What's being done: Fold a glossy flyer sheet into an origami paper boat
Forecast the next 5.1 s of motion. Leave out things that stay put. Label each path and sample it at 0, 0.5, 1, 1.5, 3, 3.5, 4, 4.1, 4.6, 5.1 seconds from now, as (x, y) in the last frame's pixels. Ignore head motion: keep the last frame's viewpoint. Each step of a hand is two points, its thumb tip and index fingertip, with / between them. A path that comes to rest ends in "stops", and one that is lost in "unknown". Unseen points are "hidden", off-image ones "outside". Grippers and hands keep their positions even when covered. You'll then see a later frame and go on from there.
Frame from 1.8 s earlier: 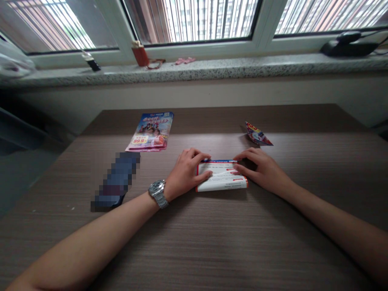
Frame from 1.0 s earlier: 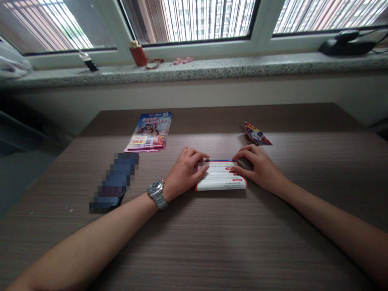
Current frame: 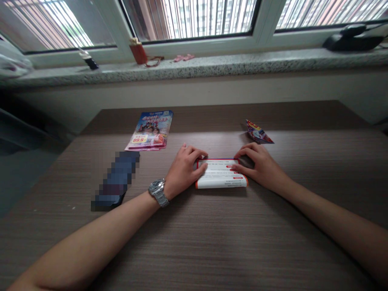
left hand: (206, 164)/(209, 158) (206, 164)/(209, 158) (206, 164)/(209, 158) (206, 164)/(207, 159) (209, 167)/(220, 164) stops

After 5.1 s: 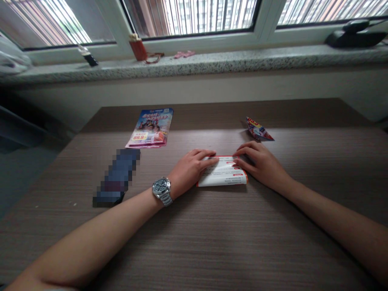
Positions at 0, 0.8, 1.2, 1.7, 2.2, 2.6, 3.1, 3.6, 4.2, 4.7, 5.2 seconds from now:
red and white glossy flyer sheet: (222, 171) (220, 171) (220, 172) (220, 172) (220, 171) (223, 162) (224, 161) (219, 155) (217, 154) (218, 163) (218, 166)
left hand: (209, 165)/(220, 160) (210, 166)/(220, 160) (209, 167)/(220, 160) (208, 167)/(220, 160) (206, 163)/(219, 157) (218, 185)/(226, 171) (218, 189)/(225, 174) (220, 188)/(224, 169) (223, 189)/(226, 169) (224, 194)/(231, 177) (210, 166)/(218, 158)
right hand: (236, 160)/(234, 157) (232, 189)/(218, 173) (233, 203)/(216, 180) (234, 210)/(216, 181) (235, 208)/(217, 180) (236, 198)/(222, 169) (237, 194)/(222, 169) (236, 188)/(223, 168) (237, 180)/(225, 166) (239, 171)/(229, 162) (238, 169)/(227, 163)

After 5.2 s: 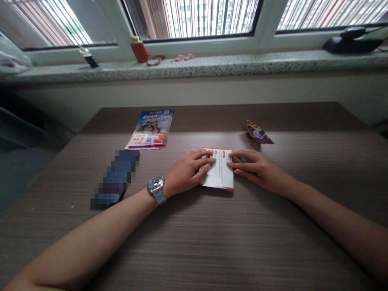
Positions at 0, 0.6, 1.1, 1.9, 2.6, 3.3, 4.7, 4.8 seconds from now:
red and white glossy flyer sheet: (218, 169) (220, 171) (220, 170) (219, 170) (221, 176) stops
left hand: (210, 168)/(218, 161) (213, 175)/(219, 162) (213, 174)/(218, 163) (212, 175)/(219, 163) (214, 182)/(224, 169) (214, 182)/(225, 170) (213, 180)/(222, 167) (213, 180)/(222, 167)
right hand: (238, 172)/(227, 166) (234, 165)/(232, 164) (235, 171)/(236, 171) (237, 192)/(238, 183) (238, 172)/(237, 172) (237, 162)/(235, 163) (237, 178)/(240, 179) (238, 183)/(242, 184)

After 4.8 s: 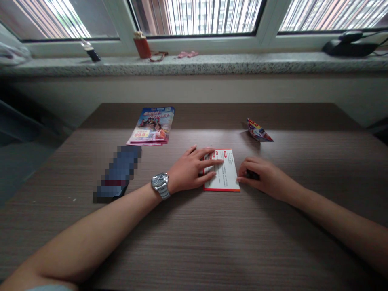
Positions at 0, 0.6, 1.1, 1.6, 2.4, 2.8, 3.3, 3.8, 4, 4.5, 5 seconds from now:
right hand: (239, 178)/(242, 179) (243, 179)/(245, 182) (235, 159)/(238, 161) (232, 147)/(236, 150) (235, 176)/(225, 163) (237, 179)/(225, 166) (237, 177)/(226, 165) (237, 195)/(228, 173) (238, 181)/(228, 177) (241, 179)/(233, 174) (237, 168)/(234, 157)

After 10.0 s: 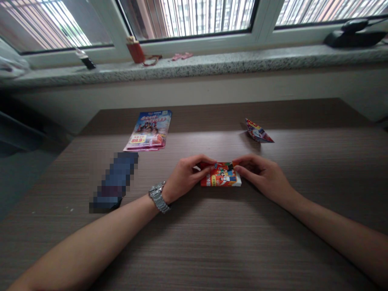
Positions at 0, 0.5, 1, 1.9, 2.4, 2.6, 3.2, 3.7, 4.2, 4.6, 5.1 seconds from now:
red and white glossy flyer sheet: (221, 174) (220, 175) (221, 175) (222, 177) (223, 182) (222, 178) (219, 173) (220, 177) (216, 190) (219, 186) (222, 190)
right hand: (235, 169)/(233, 165) (235, 168)/(233, 165) (236, 168)/(233, 165) (237, 169)/(235, 168) (236, 172)/(233, 170) (237, 168)/(234, 160) (233, 172)/(233, 176) (234, 175)/(233, 180) (230, 182)/(229, 187) (232, 173)/(231, 177) (233, 173)/(231, 177)

